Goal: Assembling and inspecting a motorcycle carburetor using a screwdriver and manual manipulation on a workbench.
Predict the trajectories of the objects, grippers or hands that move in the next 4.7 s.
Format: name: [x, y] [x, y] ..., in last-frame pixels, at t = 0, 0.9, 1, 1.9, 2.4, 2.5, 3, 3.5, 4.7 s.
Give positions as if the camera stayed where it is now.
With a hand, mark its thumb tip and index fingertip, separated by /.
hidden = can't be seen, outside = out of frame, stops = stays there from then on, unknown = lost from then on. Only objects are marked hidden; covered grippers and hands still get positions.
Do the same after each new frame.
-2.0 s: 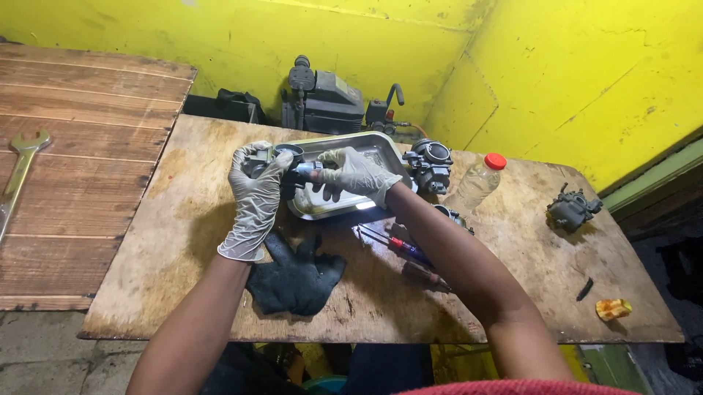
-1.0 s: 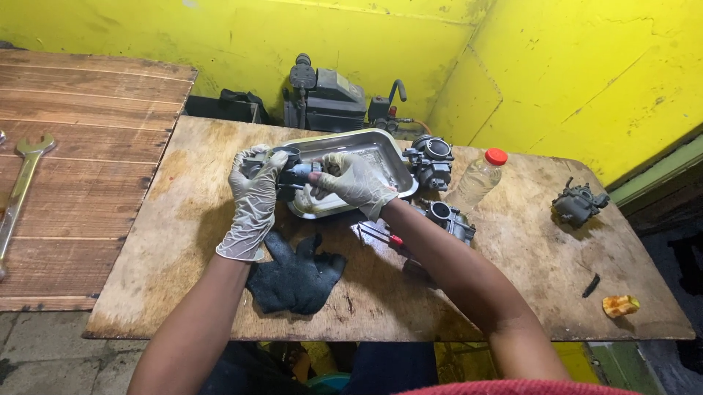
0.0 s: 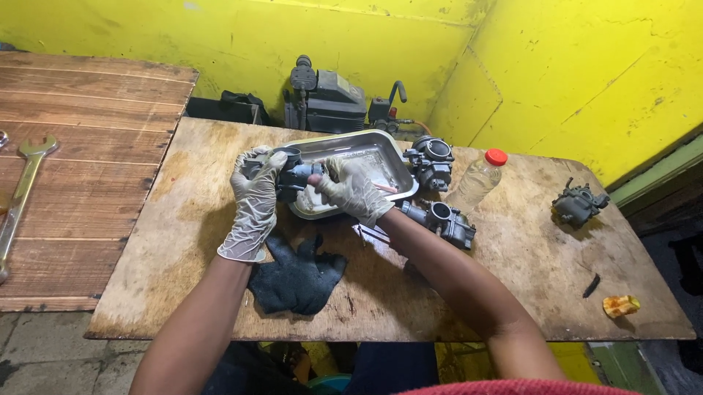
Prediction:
dark grey carburetor with round cap: [286, 172] [288, 171] [289, 171] [296, 176] [301, 176] [300, 175] [289, 166] [276, 162] [279, 163]
pink toothbrush: [380, 188] [380, 188] [380, 188] [380, 188] [380, 188] [380, 188] [350, 182] [325, 176] [328, 182]
left hand: [287, 146]/[271, 145] [286, 147]/[268, 144] [289, 147]/[270, 144] [297, 150]/[278, 149] [275, 140]/[295, 145] [281, 148]/[284, 147] [263, 143]/[268, 137] [250, 138]/[253, 138] [256, 156]/[271, 157]
right hand: [305, 173]/[312, 181] [309, 174]/[311, 156] [309, 171]/[316, 177] [319, 153]/[321, 174] [327, 154]/[328, 170] [321, 155]/[325, 172] [325, 137]/[324, 160] [327, 178]/[327, 183] [320, 180]/[317, 184]

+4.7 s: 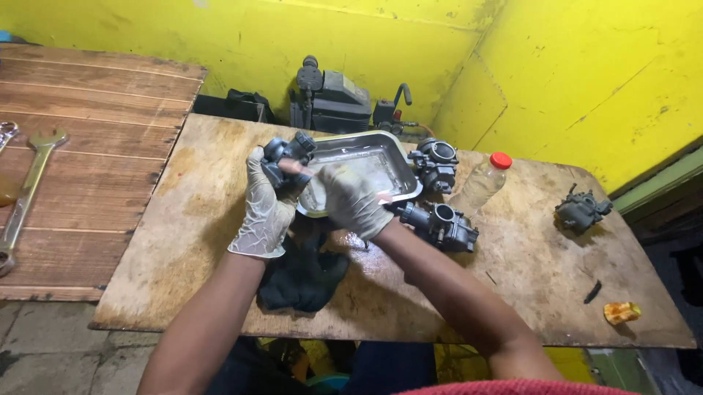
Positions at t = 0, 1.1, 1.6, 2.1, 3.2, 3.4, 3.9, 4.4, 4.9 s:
dark grey carburetor with round cap: [285, 161] [288, 161] [286, 158] [300, 174] [307, 180] [308, 182] [312, 183] [302, 176] [304, 177]
pink toothbrush: [333, 181] [345, 175] [333, 180] [362, 142] [381, 156] [383, 154] [385, 160] [372, 191] [370, 190]
left hand: [261, 154]/[277, 156] [263, 151]/[282, 150] [258, 145]/[265, 146] [284, 144]/[280, 140] [295, 151]/[295, 152] [292, 155]/[290, 151] [297, 155]/[312, 166] [279, 150]/[303, 154] [280, 158]/[305, 158]
right hand: [325, 179]/[322, 183] [334, 169]/[332, 175] [321, 175]/[322, 174] [348, 149]/[348, 155] [362, 157]/[366, 164] [364, 155]/[371, 160] [374, 159]/[373, 165] [351, 184]/[360, 193] [355, 185]/[355, 190]

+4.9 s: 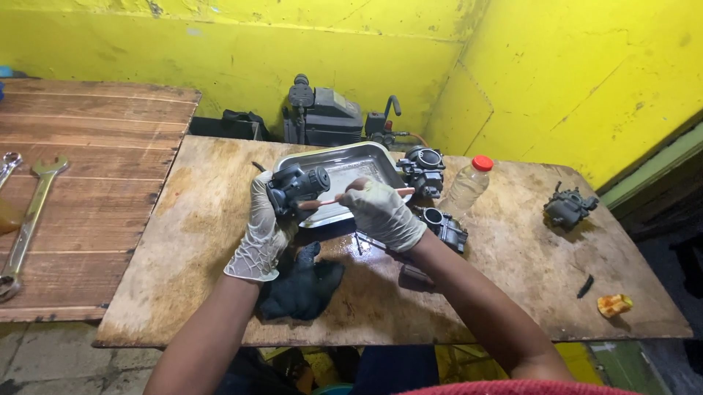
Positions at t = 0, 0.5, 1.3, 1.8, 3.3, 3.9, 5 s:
dark grey carburetor with round cap: [293, 189] [281, 187] [267, 187] [271, 190] [264, 179] [277, 184] [276, 253]
pink toothbrush: [355, 197] [350, 187] [343, 207] [340, 202] [344, 183] [325, 171] [285, 254]
left hand: [269, 172]/[294, 171] [260, 169]/[287, 178] [238, 177]/[280, 169] [248, 177]/[287, 172] [232, 174]/[262, 165] [246, 168]/[284, 162] [275, 237]/[295, 224]
right hand: [342, 194]/[342, 199] [338, 185]/[336, 189] [331, 203]/[331, 211] [327, 199]/[325, 207] [337, 183]/[338, 178] [304, 170]/[302, 165] [270, 262]/[271, 256]

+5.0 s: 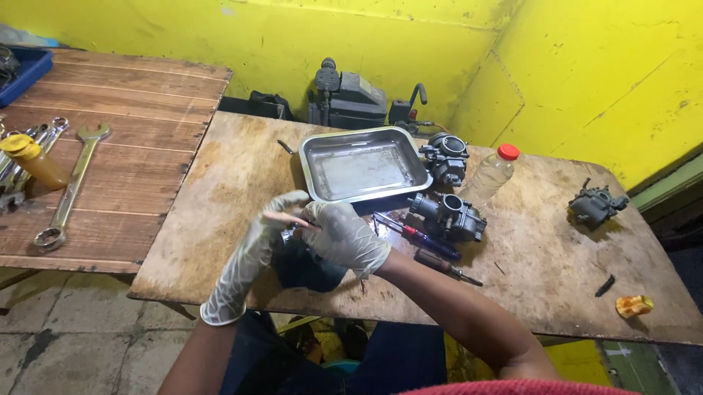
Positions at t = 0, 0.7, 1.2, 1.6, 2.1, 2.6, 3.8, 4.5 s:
dark grey carburetor with round cap: [299, 225] [310, 231] [316, 232] [313, 235] [313, 231] [311, 235] stops
pink toothbrush: [308, 225] [369, 233] [366, 239] [370, 220] [395, 173] [369, 172] [371, 208] [372, 210]
left hand: [298, 209]/[318, 199] [307, 226]/[307, 199] [316, 228]/[311, 207] [322, 245]/[296, 200] [327, 246]/[299, 202] [321, 251]/[296, 204] [328, 259]/[303, 210] [323, 259]/[297, 207]
right hand: [293, 230]/[295, 225] [352, 238]/[344, 222] [329, 240]/[327, 230] [344, 221]/[348, 215] [380, 178]/[363, 167] [351, 186]/[356, 171] [364, 215]/[358, 223] [357, 212]/[352, 221]

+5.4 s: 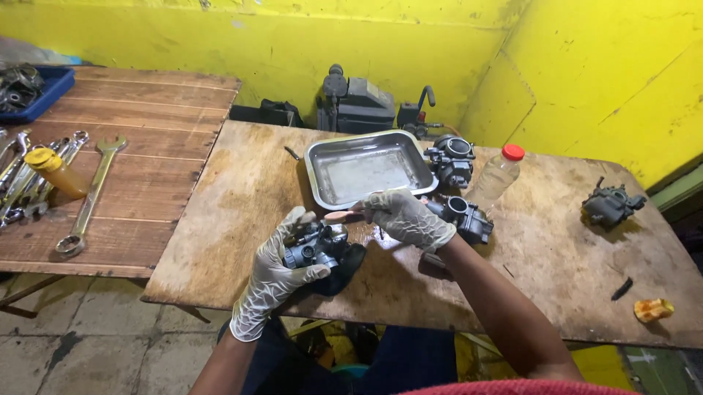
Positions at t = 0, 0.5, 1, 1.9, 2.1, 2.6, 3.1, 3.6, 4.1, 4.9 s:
pink toothbrush: [372, 210] [363, 207] [362, 204] [392, 206] [380, 213] [349, 207] [362, 194] [349, 205] [383, 180] [375, 207]
left hand: [328, 271]/[298, 210] [332, 277]/[302, 212] [334, 278]/[304, 211] [339, 280]/[307, 206] [336, 284]/[308, 211] [337, 287]/[309, 211] [349, 284]/[319, 208] [341, 285]/[307, 208] [340, 281]/[304, 202] [337, 279]/[305, 204]
right hand: [371, 217]/[360, 224] [341, 222]/[331, 221] [342, 211]/[313, 226] [380, 213]/[362, 219] [369, 224]/[354, 227] [349, 210]/[345, 207] [360, 231]/[357, 218] [337, 236]/[339, 223] [348, 221]/[354, 202] [334, 231]/[357, 231]

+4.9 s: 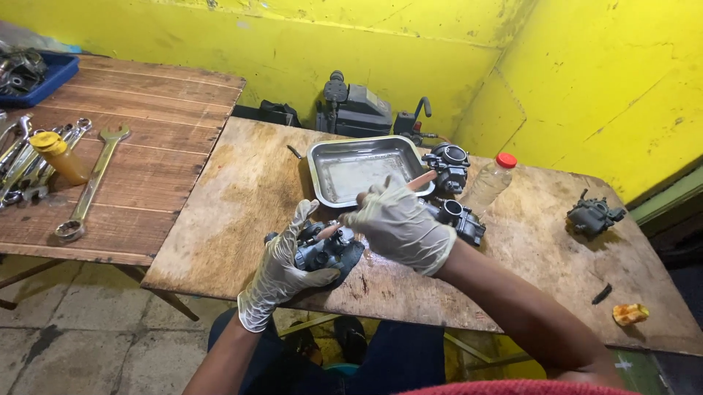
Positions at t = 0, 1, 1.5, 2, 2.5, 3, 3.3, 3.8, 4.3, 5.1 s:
dark grey carburetor with round cap: [320, 249] [319, 248] [320, 248] [320, 247] [321, 245] [317, 243] [316, 242] [312, 238] [308, 234] [308, 231]
pink toothbrush: [376, 204] [372, 210] [366, 206] [396, 186] [396, 184] [379, 226] [384, 230] [382, 244] [376, 247] [347, 255]
left hand: [337, 271]/[310, 197] [337, 274]/[312, 202] [341, 273]/[312, 202] [338, 275]/[306, 202] [343, 273]/[309, 204] [332, 266]/[298, 200] [327, 262]/[298, 201] [325, 259]/[299, 198] [313, 245]/[292, 199] [311, 238]/[296, 202]
right hand: [336, 225]/[358, 226] [345, 227]/[350, 222] [344, 227]/[348, 225] [382, 199]/[362, 195] [369, 191]/[376, 189] [362, 233]/[358, 234] [370, 236]/[368, 233] [368, 240]/[361, 234] [364, 243]/[363, 245] [336, 264]/[335, 254]

